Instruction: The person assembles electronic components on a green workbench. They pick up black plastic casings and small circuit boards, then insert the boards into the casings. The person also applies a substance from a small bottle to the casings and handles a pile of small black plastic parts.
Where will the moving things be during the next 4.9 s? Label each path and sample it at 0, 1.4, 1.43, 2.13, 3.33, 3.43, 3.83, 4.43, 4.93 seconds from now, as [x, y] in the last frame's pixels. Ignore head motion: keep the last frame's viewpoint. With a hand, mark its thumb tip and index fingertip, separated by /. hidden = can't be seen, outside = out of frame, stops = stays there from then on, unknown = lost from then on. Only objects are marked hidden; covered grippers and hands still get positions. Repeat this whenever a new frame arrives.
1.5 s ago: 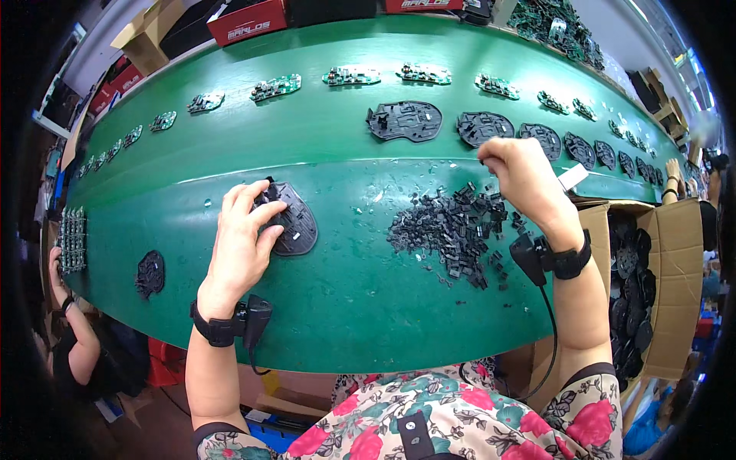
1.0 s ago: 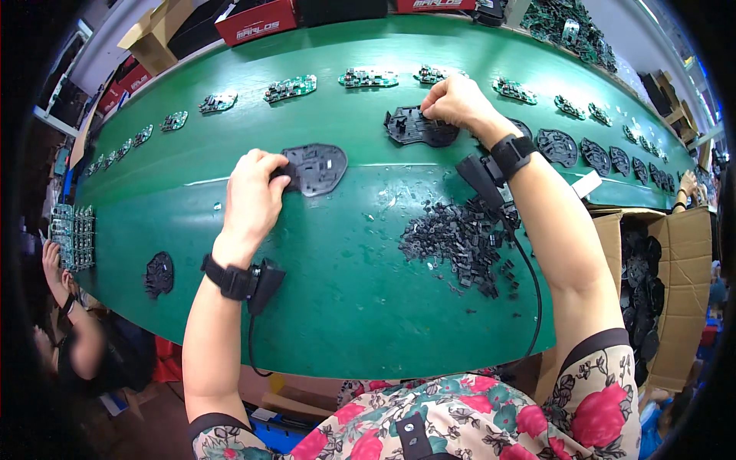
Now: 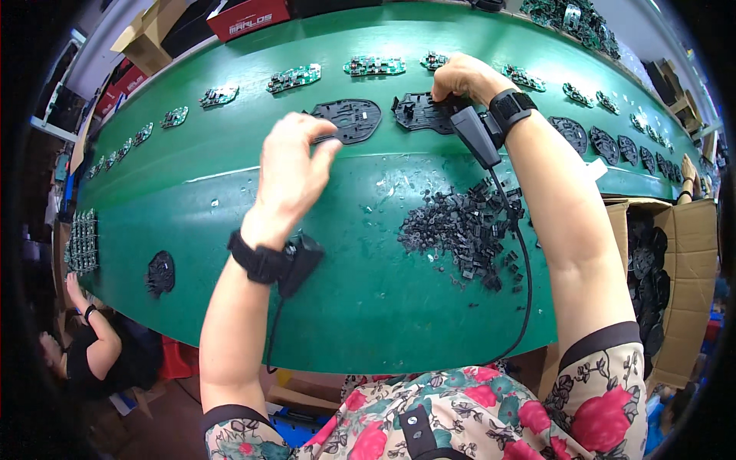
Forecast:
black plastic mouse casing: [161, 273] [161, 273] [161, 273] [161, 273] [161, 273] [161, 273] [161, 273] [163, 260] [236, 198]
left hand: [337, 147]/[334, 132] [374, 205]/[373, 199] [372, 201]/[371, 194] [363, 109]/[359, 104] [361, 102]/[360, 97] [361, 100]/[360, 95] [286, 108]/[281, 105] [164, 266]/[149, 251] [234, 224]/[219, 188]
right hand: [439, 96]/[444, 92] [388, 197]/[391, 194] [387, 190]/[389, 190] [386, 95]/[388, 97] [473, 135]/[474, 134] [471, 153]/[473, 148] [463, 175]/[469, 174] [405, 93]/[406, 94] [388, 100]/[387, 98]

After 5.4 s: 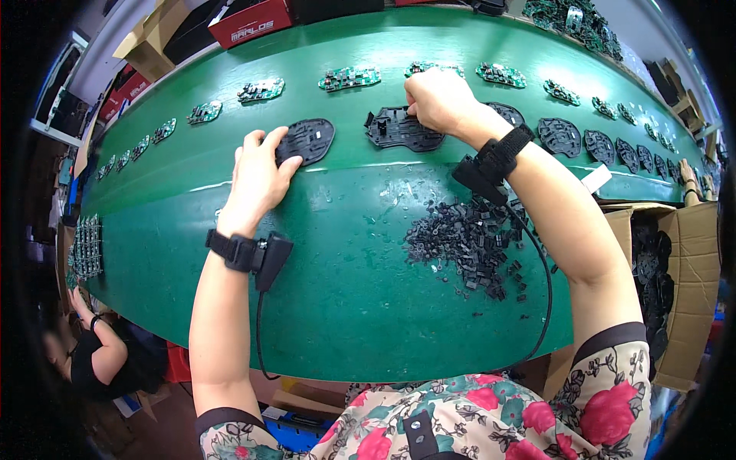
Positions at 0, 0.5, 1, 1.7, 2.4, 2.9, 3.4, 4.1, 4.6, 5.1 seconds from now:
black plastic mouse casing: [304, 143] [315, 134] [319, 132] [323, 130] [345, 123] stops
left hand: [292, 160]/[282, 128] [306, 151]/[294, 120] [307, 150]/[296, 117] [304, 150]/[297, 118] [298, 154]/[287, 122] [349, 222]/[345, 197] [365, 242]/[359, 217] [380, 227]/[375, 209] [399, 200]/[403, 187] [385, 193]/[383, 191]
right hand: [421, 102]/[419, 101] [426, 114]/[427, 117] [453, 89]/[444, 79] [484, 187]/[484, 182] [472, 207]/[468, 201] [388, 128]/[392, 126] [339, 111]/[345, 106] [357, 90]/[357, 85] [460, 186]/[460, 183] [395, 202]/[396, 197]

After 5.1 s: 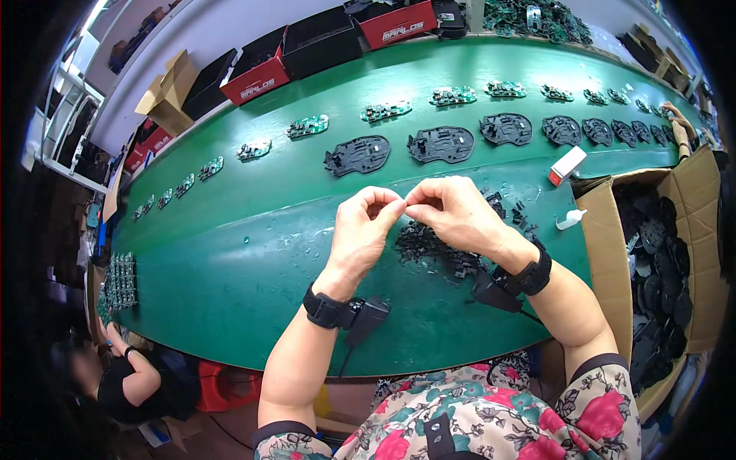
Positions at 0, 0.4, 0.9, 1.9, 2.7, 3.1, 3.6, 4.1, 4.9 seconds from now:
bunch of black plastic casings: hidden hidden hidden hidden hidden hidden [648, 315] [640, 318] [651, 294]
left hand: [402, 204]/[400, 203] [385, 201]/[383, 196] [367, 143]/[361, 142] [373, 142]/[365, 140] [361, 109]/[358, 111] [576, 255]/[581, 242] [632, 281]/[614, 247] [621, 327]/[627, 285] [642, 266]/[633, 229]
right hand: [410, 208]/[411, 206] [395, 198]/[395, 199] [399, 137]/[398, 138] [392, 134]/[389, 133] [431, 164]/[433, 165] [640, 335]/[644, 329] [645, 357]/[659, 347] [622, 347]/[649, 331] [657, 319]/[669, 318]

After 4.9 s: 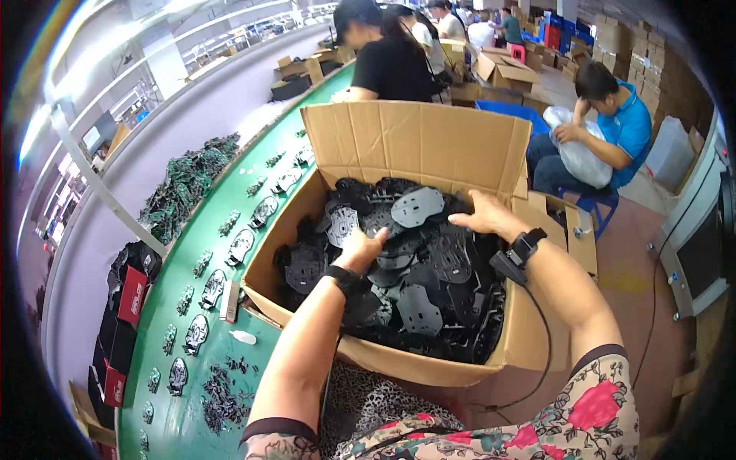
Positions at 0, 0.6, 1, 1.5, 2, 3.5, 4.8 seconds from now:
bunch of black plastic casings: [416, 224] [384, 226] [398, 222] [397, 224] [393, 229] outside outside
left hand: [381, 231]/[351, 228] [380, 228]/[367, 228] [406, 228]/[401, 221] [409, 230]/[411, 224] [397, 231]/[403, 224] outside outside
right hand: [446, 218]/[465, 192] [392, 254]/[403, 206] [413, 243]/[423, 201] [408, 272]/[414, 207] [411, 282]/[399, 203] outside outside

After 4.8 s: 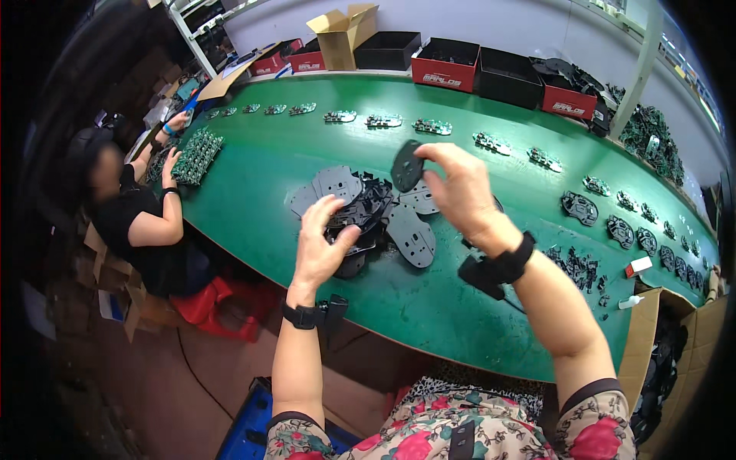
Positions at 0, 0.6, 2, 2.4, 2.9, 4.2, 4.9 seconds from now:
bunch of black plastic casings: [362, 216] [362, 216] [333, 208] [339, 221] [332, 207] [334, 215] [354, 229]
left hand: [347, 228]/[336, 205] [356, 269]/[334, 251] [331, 258]/[312, 241] [290, 240]/[284, 237] [299, 198]/[279, 188] [301, 187]/[295, 178] [303, 179]/[280, 176]
right hand: [429, 173]/[423, 155] [458, 251]/[471, 209] [379, 236]/[373, 226] [375, 244]/[376, 234] [354, 214]/[342, 193] [392, 198]/[398, 196] [517, 253]/[520, 247]

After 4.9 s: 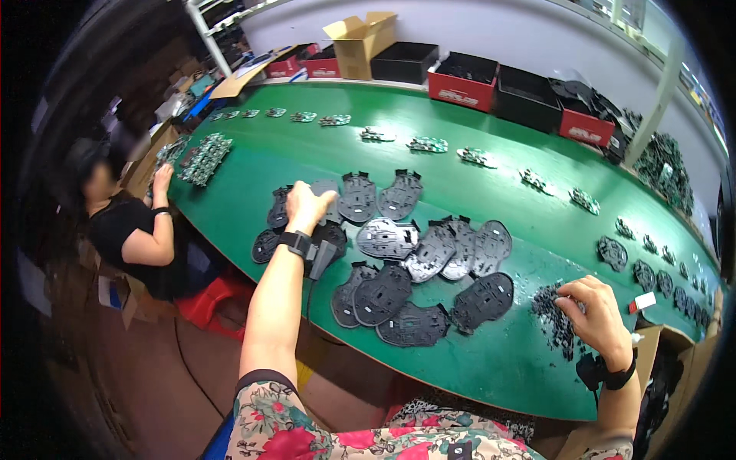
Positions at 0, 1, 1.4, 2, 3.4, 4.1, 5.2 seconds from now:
small white squeeze bottle: hidden [628, 338] [640, 331] [532, 293] [518, 228] [475, 257] [420, 290]
left hand: [332, 195]/[306, 188] [312, 220]/[304, 206] [337, 235]/[317, 215] [289, 246]/[266, 239] [301, 255]/[296, 248] [306, 256]/[303, 250] [308, 253]/[306, 251]
right hand: [562, 302]/[565, 296] [618, 348]/[631, 334] [629, 334]/[633, 324] [525, 308]/[531, 287] [510, 230]/[517, 224] [472, 264]/[477, 252] [430, 303]/[430, 288]

